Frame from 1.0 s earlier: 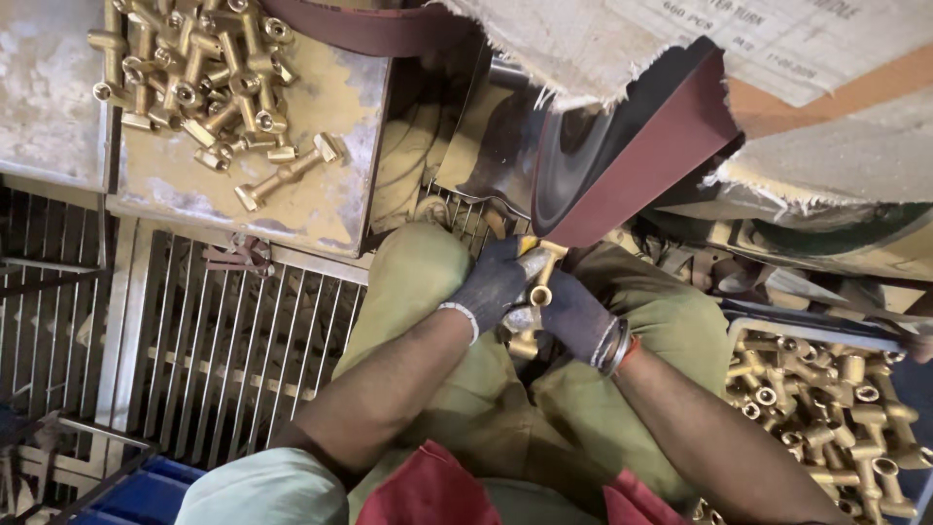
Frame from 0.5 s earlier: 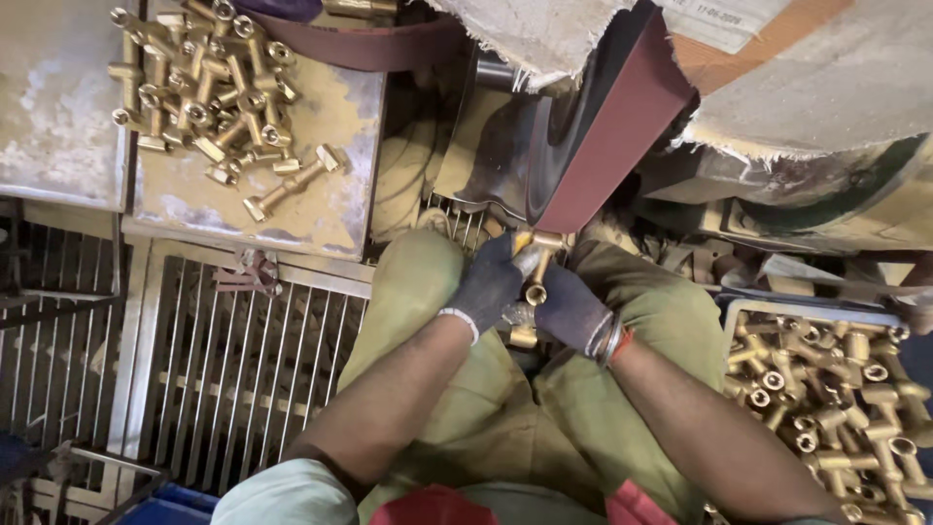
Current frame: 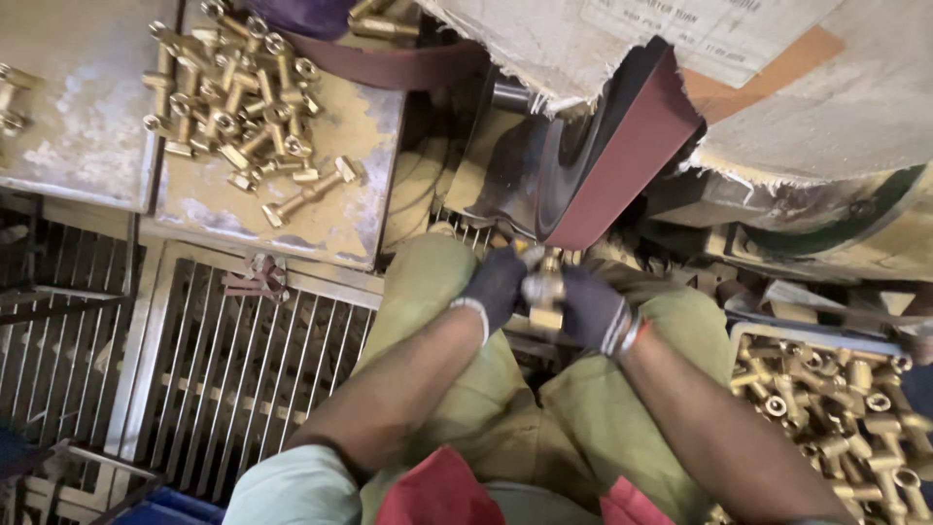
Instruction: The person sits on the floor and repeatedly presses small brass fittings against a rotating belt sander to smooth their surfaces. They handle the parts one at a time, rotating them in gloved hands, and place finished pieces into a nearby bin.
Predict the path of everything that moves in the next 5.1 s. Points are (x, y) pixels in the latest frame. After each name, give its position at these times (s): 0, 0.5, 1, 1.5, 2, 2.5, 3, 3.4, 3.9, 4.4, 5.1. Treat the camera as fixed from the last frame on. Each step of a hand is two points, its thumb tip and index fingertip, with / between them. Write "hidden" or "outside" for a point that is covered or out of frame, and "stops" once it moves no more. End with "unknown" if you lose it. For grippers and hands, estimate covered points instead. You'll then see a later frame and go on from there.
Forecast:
long brass fitting with T-shaped ends: (548, 286) (575, 406) (546, 299) (544, 291) (542, 288) (544, 303) (548, 295) (526, 306) (530, 308) (535, 301) (597, 400)
left hand: (541, 248)/(549, 251) (595, 423)/(595, 359) (552, 269)/(555, 249) (547, 249)/(554, 248) (547, 254)/(545, 247) (547, 261)/(553, 256) (539, 272)/(538, 245) (524, 266)/(528, 263) (530, 268)/(533, 266) (532, 263)/(536, 270) (544, 329)/(567, 318)
right hand: (528, 293)/(521, 288) (574, 424)/(549, 383) (532, 305)/(524, 278) (527, 293)/(519, 276) (536, 297)/(527, 277) (528, 319)/(522, 295) (533, 312)/(533, 295) (512, 328)/(501, 301) (515, 321)/(513, 301) (513, 315)/(508, 295) (592, 413)/(567, 353)

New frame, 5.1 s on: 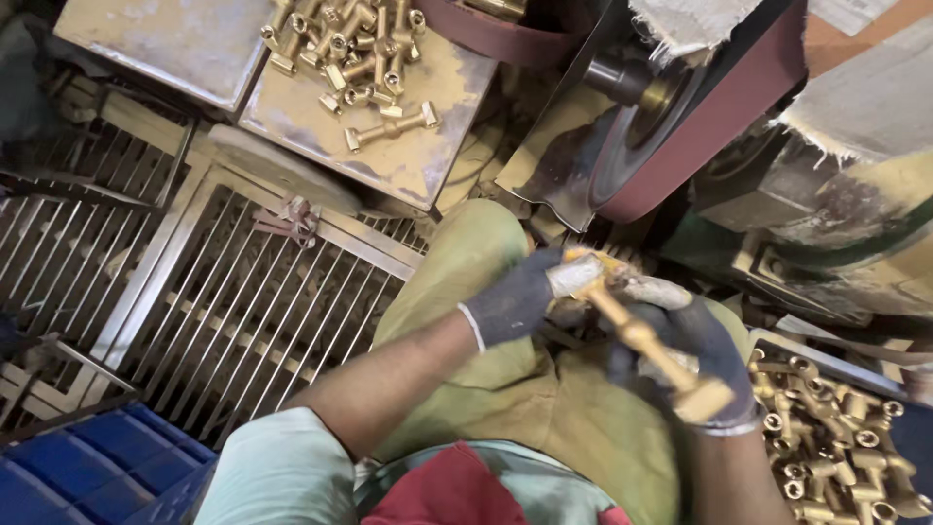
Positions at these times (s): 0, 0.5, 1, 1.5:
long brass fitting with T-shaped ends: (637, 335) (683, 245) (641, 229) (634, 238)
left hand: (601, 263)/(619, 263) (620, 264)/(624, 240) (598, 230)/(599, 233) (600, 228)/(600, 232)
right hand: (637, 338)/(615, 291) (690, 227)/(662, 237) (649, 205)/(634, 217) (648, 217)/(633, 219)

